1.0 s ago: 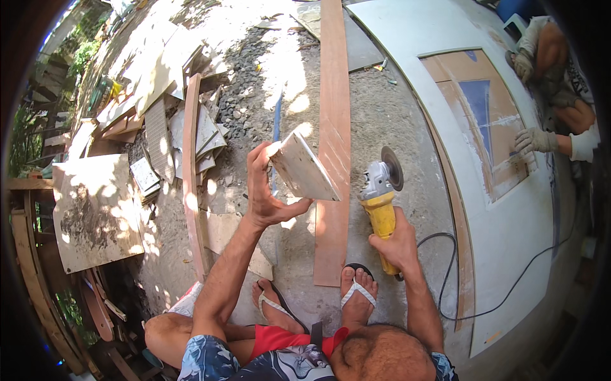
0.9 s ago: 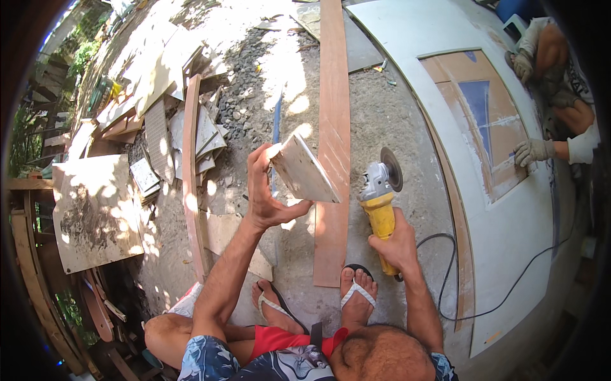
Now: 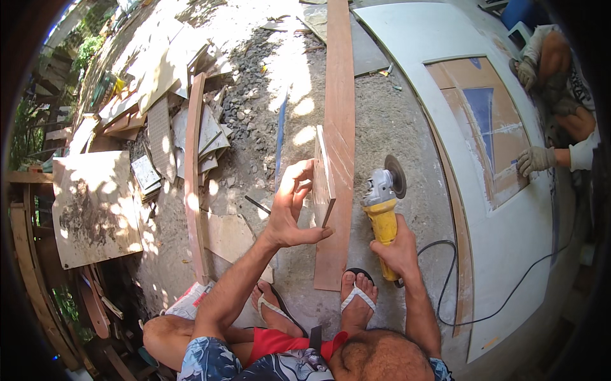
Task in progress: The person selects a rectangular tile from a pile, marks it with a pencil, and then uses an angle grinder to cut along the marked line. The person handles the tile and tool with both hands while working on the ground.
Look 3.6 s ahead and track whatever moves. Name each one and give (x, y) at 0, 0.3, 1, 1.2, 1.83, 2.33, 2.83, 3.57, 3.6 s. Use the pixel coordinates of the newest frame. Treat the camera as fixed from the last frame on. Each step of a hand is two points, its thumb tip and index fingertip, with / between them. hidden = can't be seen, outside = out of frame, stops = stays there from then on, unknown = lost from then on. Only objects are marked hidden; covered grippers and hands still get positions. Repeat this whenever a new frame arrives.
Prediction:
white rectangular tile: (324, 176) (333, 174) (308, 155) (309, 155) (341, 171) (322, 199) (320, 175) (310, 147) (310, 148)
yellow angle grinder: (382, 211) (383, 210) (383, 212) (382, 212) (395, 214) (395, 213) (388, 215) (372, 211) (371, 210)
left hand: (327, 231)/(311, 162) (335, 230)/(318, 163) (311, 192)/(272, 156) (311, 191)/(275, 155) (310, 204)/(309, 152) (297, 209)/(316, 173) (304, 178)/(325, 155) (308, 149)/(305, 151) (309, 149)/(304, 153)

